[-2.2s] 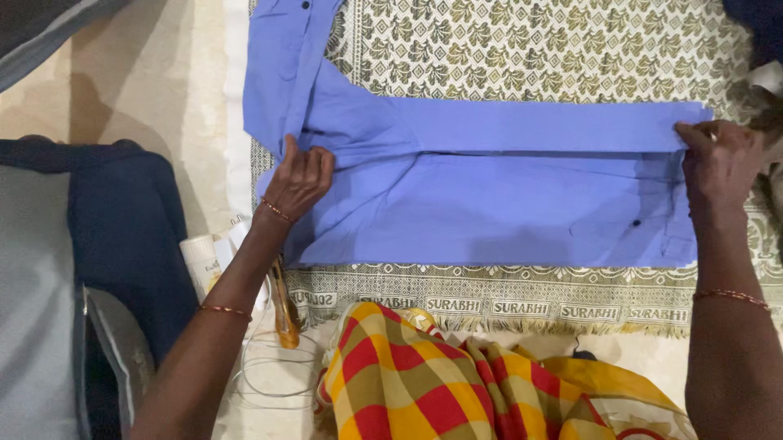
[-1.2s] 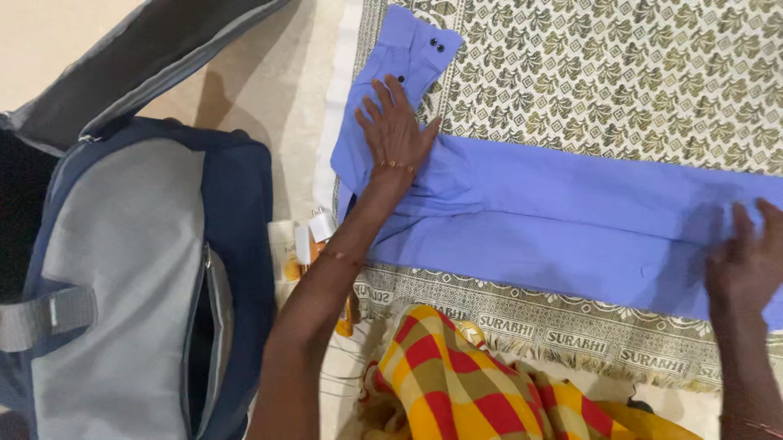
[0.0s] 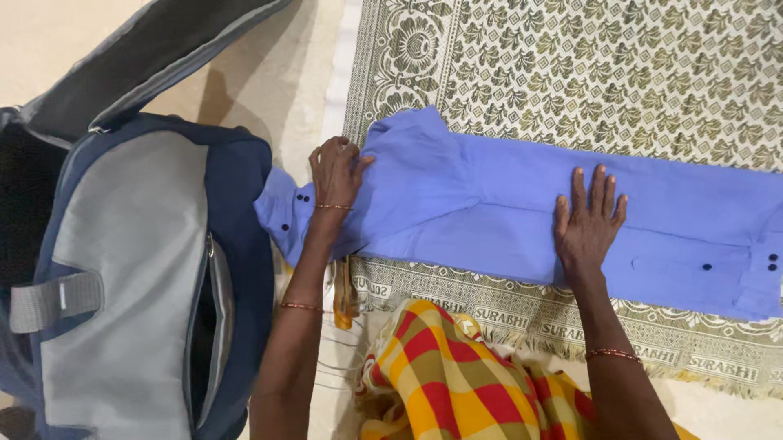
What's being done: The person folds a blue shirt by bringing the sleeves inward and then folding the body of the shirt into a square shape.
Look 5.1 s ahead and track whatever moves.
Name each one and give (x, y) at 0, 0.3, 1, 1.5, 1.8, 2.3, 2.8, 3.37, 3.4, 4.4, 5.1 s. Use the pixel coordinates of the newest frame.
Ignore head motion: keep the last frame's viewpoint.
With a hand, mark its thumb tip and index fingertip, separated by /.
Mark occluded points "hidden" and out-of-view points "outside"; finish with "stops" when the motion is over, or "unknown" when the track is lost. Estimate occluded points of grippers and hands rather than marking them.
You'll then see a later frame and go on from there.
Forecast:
blue long-sleeved shirt: (551, 213) (551, 209) (552, 216) (556, 212) (557, 211) (563, 210) (533, 208) (550, 222) (561, 223) (544, 222) (548, 198)
left hand: (374, 159)/(357, 154) (359, 173)/(338, 187) (374, 196)/(340, 216) (396, 118)/(390, 113) (398, 119)/(376, 117) (428, 119)/(417, 97) (488, 188)/(498, 173) (497, 220)/(510, 198) (499, 223)/(511, 200) (401, 141)/(387, 132) (493, 159)/(477, 128)
right hand: (562, 197)/(580, 169) (564, 196)/(581, 168) (566, 195)/(584, 167) (568, 194)/(587, 166) (566, 192)/(586, 164) (579, 196)/(601, 167) (704, 226)/(698, 188) outside outside outside (745, 170)/(772, 157)

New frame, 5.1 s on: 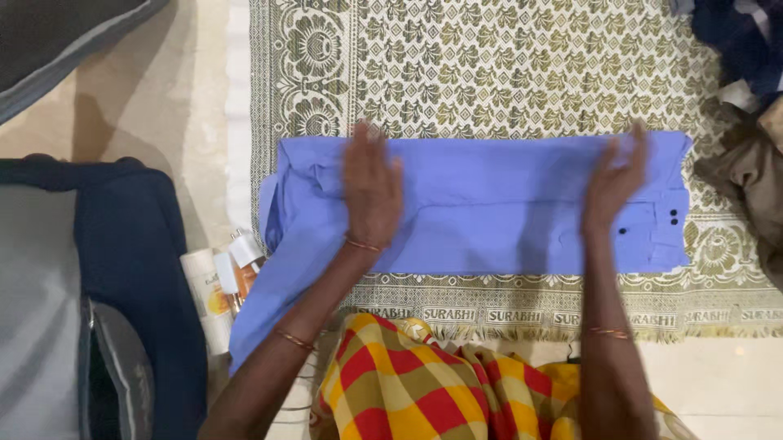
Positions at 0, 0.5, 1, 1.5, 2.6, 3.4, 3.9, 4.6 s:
left hand: (397, 165)/(375, 135) (405, 170)/(389, 135) (551, 202)/(562, 163) (546, 183)/(555, 147) (411, 164)/(403, 130) (286, 141)/(249, 116) (390, 172)/(377, 136) (458, 197)/(458, 178)
right hand: (616, 145)/(634, 130) (498, 160)/(514, 130) (576, 145)/(594, 115) (579, 160)/(600, 132) (416, 159)/(417, 130) (514, 148)/(536, 125) (436, 157)/(442, 127) (587, 156)/(608, 131)

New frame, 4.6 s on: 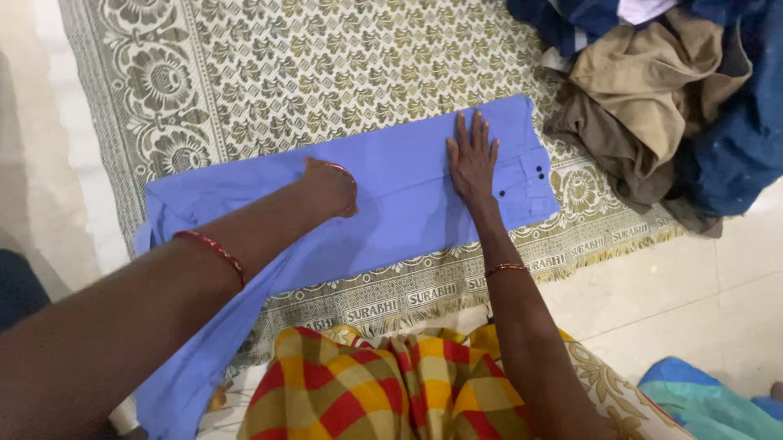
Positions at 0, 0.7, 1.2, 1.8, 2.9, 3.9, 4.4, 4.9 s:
blue long-sleeved shirt: (369, 199) (370, 192) (367, 189) (365, 197) (319, 184) (330, 183) stops
left hand: (348, 207)/(347, 189) (417, 170)/(417, 160) (419, 173)/(422, 167) (365, 182)/(346, 169) (156, 157)/(145, 146) (318, 187)/(304, 150) (317, 206)/(301, 167) (159, 277)/(117, 269)
right hand: (453, 144)/(464, 119) (520, 123)/(531, 102) (502, 98)/(514, 105) (503, 103)/(520, 95) (487, 104)/(491, 93) (396, 138)/(408, 105) (443, 133)/(458, 110) (386, 209)/(394, 189)

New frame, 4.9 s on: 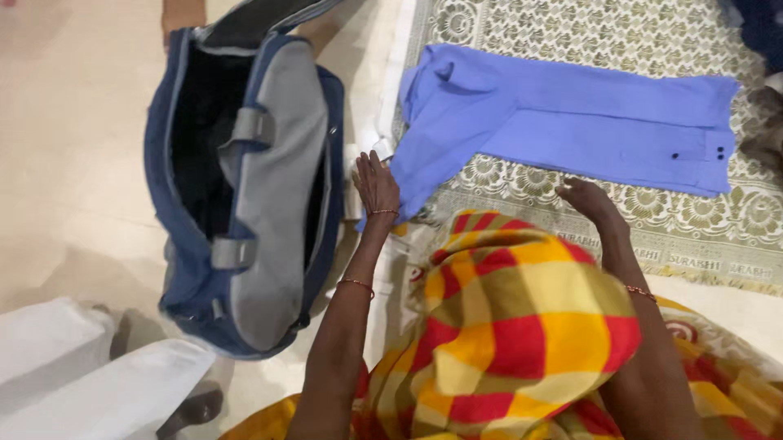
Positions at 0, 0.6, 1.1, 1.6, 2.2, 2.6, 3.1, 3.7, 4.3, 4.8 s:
blue long-sleeved shirt: (565, 116) (565, 116) (568, 129) (586, 140) (567, 133) (561, 114) (559, 98) (540, 85) (548, 85) (556, 17)
left hand: (387, 166)/(370, 149) (353, 202)/(351, 220) (358, 197)/(350, 199) (566, 133)/(573, 121) (455, 167)/(447, 188) (449, 153)/(459, 151) (452, 118)/(451, 89) (443, 54)/(430, 59) (450, 64)/(436, 61) (509, 101)/(500, 76)
right hand: (554, 187)/(563, 178) (488, 194)/(487, 180) (505, 168)/(498, 148) (561, 144)/(563, 101) (638, 224)/(632, 198) (672, 198)/(674, 183) (732, 101)/(767, 61) (674, 107)/(677, 105) (676, 115)/(687, 115) (531, 90)/(539, 70)

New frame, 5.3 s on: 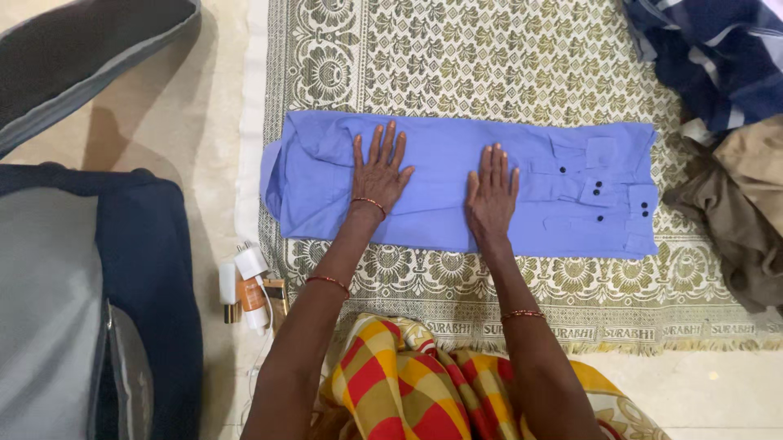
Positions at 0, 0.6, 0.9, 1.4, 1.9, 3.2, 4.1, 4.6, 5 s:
left hand: (412, 166)/(401, 131) (443, 183)/(442, 146) (437, 184)/(434, 148) (405, 149)/(397, 116) (407, 162)/(394, 125) (486, 144)/(481, 111) (524, 172)/(535, 139) (546, 165)/(559, 136) (494, 165)/(520, 150)
right hand: (473, 173)/(489, 146) (503, 150)/(519, 126) (532, 148)/(553, 128) (417, 155)/(423, 127) (407, 153)/(413, 124) (495, 148)/(509, 121) (545, 145)/(561, 120) (571, 144)/(590, 127) (581, 149)/(604, 134)

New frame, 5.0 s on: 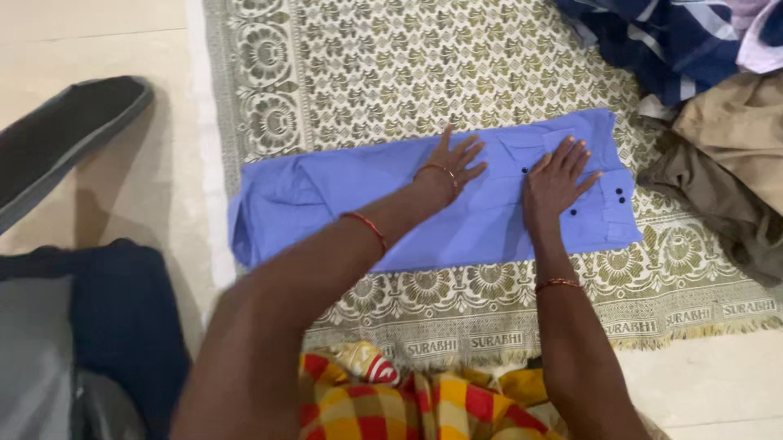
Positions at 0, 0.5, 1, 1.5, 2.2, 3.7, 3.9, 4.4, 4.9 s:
left hand: (461, 181)/(486, 163) (360, 189)/(344, 159) (362, 180)/(348, 149) (395, 181)/(384, 151) (387, 177)/(367, 150) (502, 210)/(512, 176) (501, 211)/(513, 178) (495, 224)/(502, 189) (437, 245)/(434, 210)
right hand: (549, 154)/(572, 136) (370, 177)/(374, 150) (370, 170)/(377, 143) (403, 175)/(408, 148) (439, 164)/(456, 141) (581, 152)/(609, 140) (567, 156)/(587, 135) (512, 206)/(530, 179) (533, 222)/(559, 199)

